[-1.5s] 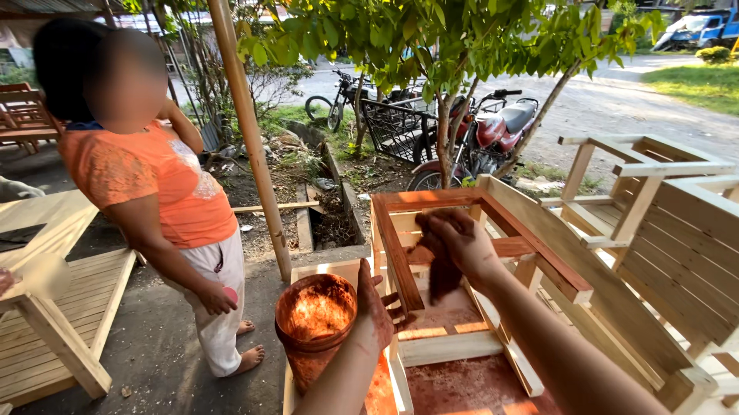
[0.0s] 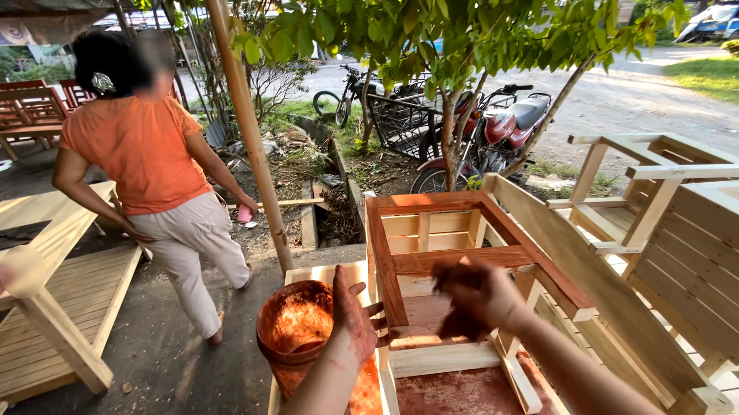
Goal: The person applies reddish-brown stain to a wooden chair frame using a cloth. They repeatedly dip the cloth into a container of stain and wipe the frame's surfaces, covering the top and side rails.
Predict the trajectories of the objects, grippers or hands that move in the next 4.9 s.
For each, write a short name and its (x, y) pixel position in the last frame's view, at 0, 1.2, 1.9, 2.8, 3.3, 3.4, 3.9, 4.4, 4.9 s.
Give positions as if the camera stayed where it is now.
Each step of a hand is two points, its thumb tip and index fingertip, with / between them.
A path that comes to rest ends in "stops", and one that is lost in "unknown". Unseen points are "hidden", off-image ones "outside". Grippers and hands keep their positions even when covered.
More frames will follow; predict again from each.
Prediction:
stain-soaked cloth: (461, 302) (496, 255) (402, 260) (414, 235) (379, 195) (374, 200) (365, 216) (370, 231) (374, 254)
left hand: (338, 267)/(364, 284) (337, 249)/(350, 263) (343, 242)/(364, 258) (329, 233)/(344, 243) (292, 234)/(312, 245) (287, 237)/(308, 249) (293, 234)/(314, 247) (297, 234)/(321, 245) (301, 235)/(326, 245)
right hand: (446, 288)/(442, 278) (487, 254)/(497, 248) (390, 269)/(399, 265) (422, 200)/(417, 199) (377, 175)/(375, 171) (372, 183)/(370, 176) (361, 226)/(367, 216) (366, 242)/(371, 228) (370, 265)/(375, 254)

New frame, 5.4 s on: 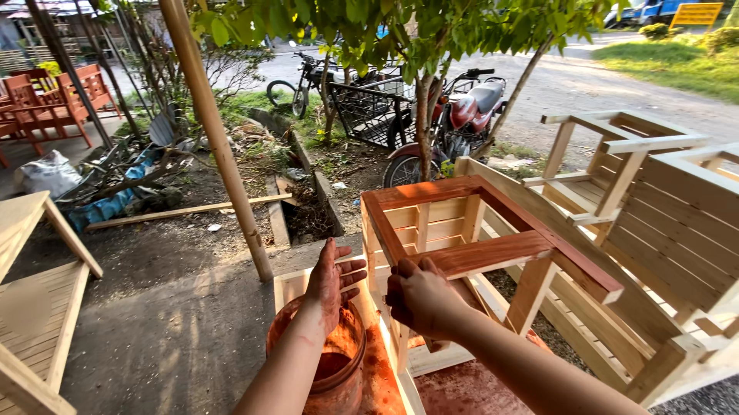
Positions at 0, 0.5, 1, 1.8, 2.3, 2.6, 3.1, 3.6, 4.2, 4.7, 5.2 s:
stain-soaked cloth: (396, 295) (411, 333) (476, 287) (477, 306) (436, 347) (407, 385) (340, 357) (350, 410) (338, 340) (341, 307) (370, 332)
plastic stain bucket: (321, 355) (321, 355) (321, 355) (321, 355) (314, 358) (323, 355) (338, 367) (362, 391) (332, 354) (327, 352) (325, 352)
left hand: (330, 241)/(353, 248) (334, 233)/(350, 243) (341, 235)/(346, 244) (346, 263)/(345, 273) (265, 327)/(241, 325) (268, 332)/(265, 321) (292, 340)/(293, 327) (320, 359)/(320, 341) (293, 314)/(295, 306) (298, 310)/(292, 298) (303, 323)/(295, 311)
right hand: (392, 311)/(397, 297) (405, 358)/(406, 347) (458, 292)/(447, 289) (463, 297)/(456, 301) (420, 312)/(413, 319) (413, 346)/(387, 359) (337, 335)/(329, 335) outside (343, 363)/(332, 346) (336, 317)/(325, 299) (354, 343)/(359, 326)

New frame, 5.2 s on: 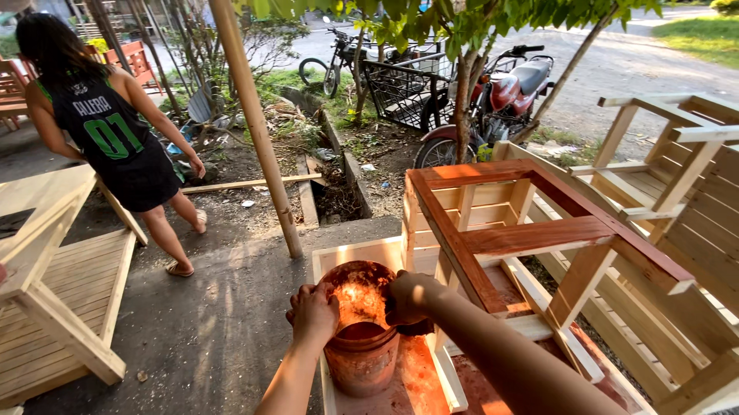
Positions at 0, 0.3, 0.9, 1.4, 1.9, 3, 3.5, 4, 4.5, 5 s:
stain-soaked cloth: (404, 314) (396, 312) (470, 273) (458, 274) (423, 229) (390, 165) (389, 183) (397, 202) (419, 244) (447, 289)
left hand: (337, 299)/(329, 287) (334, 296)/(325, 286) (344, 277)/(338, 268) (357, 265)/(352, 259) (362, 255)/(359, 248) (328, 265)/(324, 262) (330, 269)/(326, 264) (339, 265)/(336, 262) (354, 285)/(355, 278) (372, 283)/(373, 277)
right hand: (388, 322)/(393, 306) (378, 311)/(397, 310) (445, 251)/(459, 252) (443, 277)/(458, 262) (420, 232)/(418, 229) (381, 162)/(382, 153) (383, 198)/(388, 182) (395, 215)/(398, 199) (422, 259)/(425, 244) (449, 308)/(444, 273)

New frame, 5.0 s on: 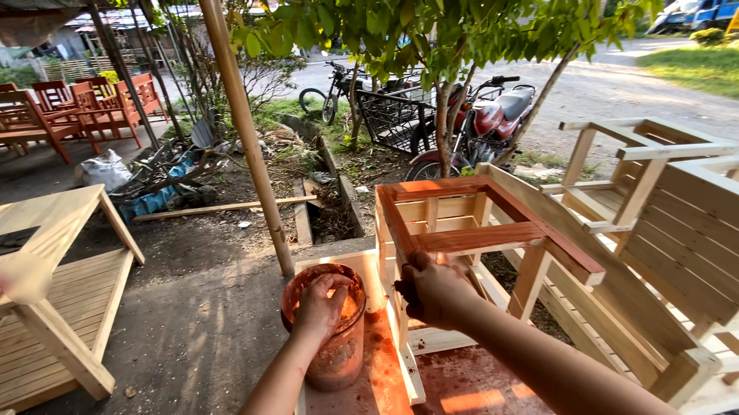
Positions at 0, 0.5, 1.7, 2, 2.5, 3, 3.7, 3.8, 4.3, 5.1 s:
stain-soaked cloth: (410, 290) (467, 301) (395, 246) (395, 250) (465, 251) (517, 242) (424, 173) (408, 170) (374, 201) (471, 197)
left hand: (344, 288)/(346, 282) (356, 274)/(358, 271) (342, 274)/(346, 270) (341, 279)/(345, 274) (347, 269)/(350, 265) (353, 244)/(355, 242) (324, 234)/(327, 233) (316, 239)/(319, 239) (289, 261)/(294, 258) (310, 252)/(315, 253)
right hand: (411, 307)/(408, 277) (470, 323)/(455, 301) (384, 245)/(384, 241) (390, 260)/(385, 246) (467, 265)/(456, 243) (516, 252)/(515, 246) (417, 158)/(417, 154) (405, 158)/(405, 153) (367, 205)/(370, 200) (465, 199)/(468, 198)

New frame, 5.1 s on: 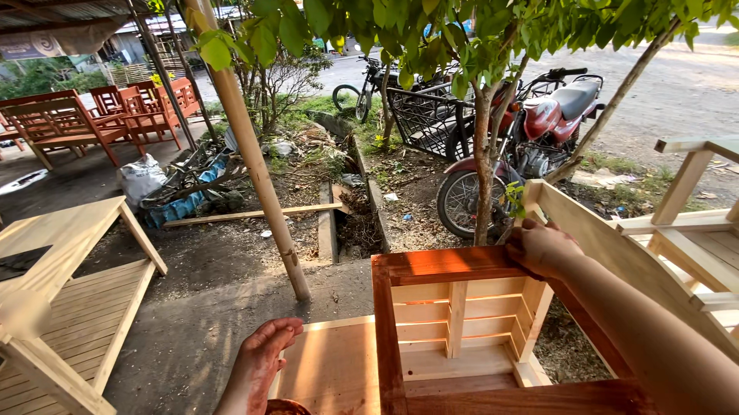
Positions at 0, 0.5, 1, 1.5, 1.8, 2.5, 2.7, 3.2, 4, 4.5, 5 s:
stain-soaked cloth: (517, 246) (467, 233) (372, 267) (481, 257) (539, 254) (377, 269) (414, 264) (503, 253) (587, 309) (676, 411) outside
left hand: (289, 329)/(299, 325) (292, 317)/(301, 313) (292, 319)/(301, 314) (288, 323)/(296, 318) (282, 322)/(291, 318) (263, 325)/(272, 320) (267, 328)/(277, 322) (269, 332)/(279, 326) (320, 305)/(330, 302) (325, 292)/(331, 290) (313, 314)/(319, 307)
right hand: (509, 250)/(514, 245) (453, 217)/(461, 215) (358, 288)/(367, 265) (469, 264)/(465, 253) (521, 266)/(524, 257) (369, 281)/(369, 266) (402, 278)/(405, 266) (491, 259)/(490, 246) (575, 314)/(574, 295) (652, 412)/(636, 372) outside

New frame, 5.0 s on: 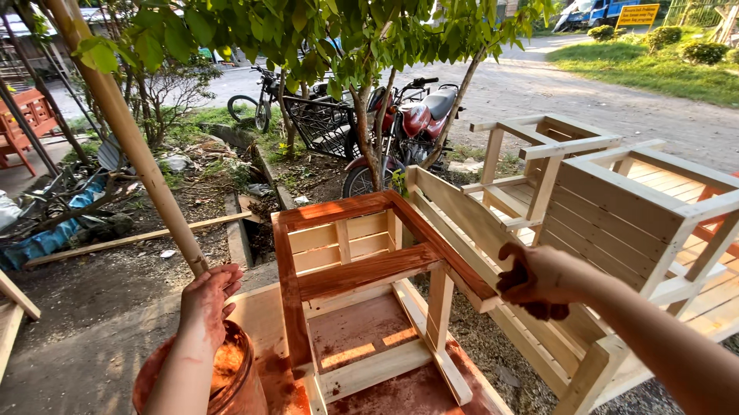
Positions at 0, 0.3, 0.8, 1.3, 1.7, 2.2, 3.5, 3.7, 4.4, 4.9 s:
stain-soaked cloth: (529, 290) (496, 216) (418, 190) (386, 195) (385, 204) (351, 215) (402, 212) (376, 213) (268, 216) (311, 229)
left hand: (228, 273)/(234, 268) (222, 266)/(228, 260) (215, 274)/(223, 269) (221, 269)/(228, 266) (220, 272)/(225, 269) (210, 276)/(217, 271) (183, 288)/(192, 284) (173, 297)/(182, 293) (147, 304)/(159, 297) (151, 309)/(163, 303)
right hand: (502, 296)/(502, 269) (478, 192)/(478, 207) (416, 190)/(415, 166) (398, 200)/(375, 190) (382, 201)/(373, 203) (335, 218)/(345, 216) (395, 213)/(402, 206) (373, 217)/(375, 203) (259, 232)/(256, 211) (310, 240)/(302, 233)

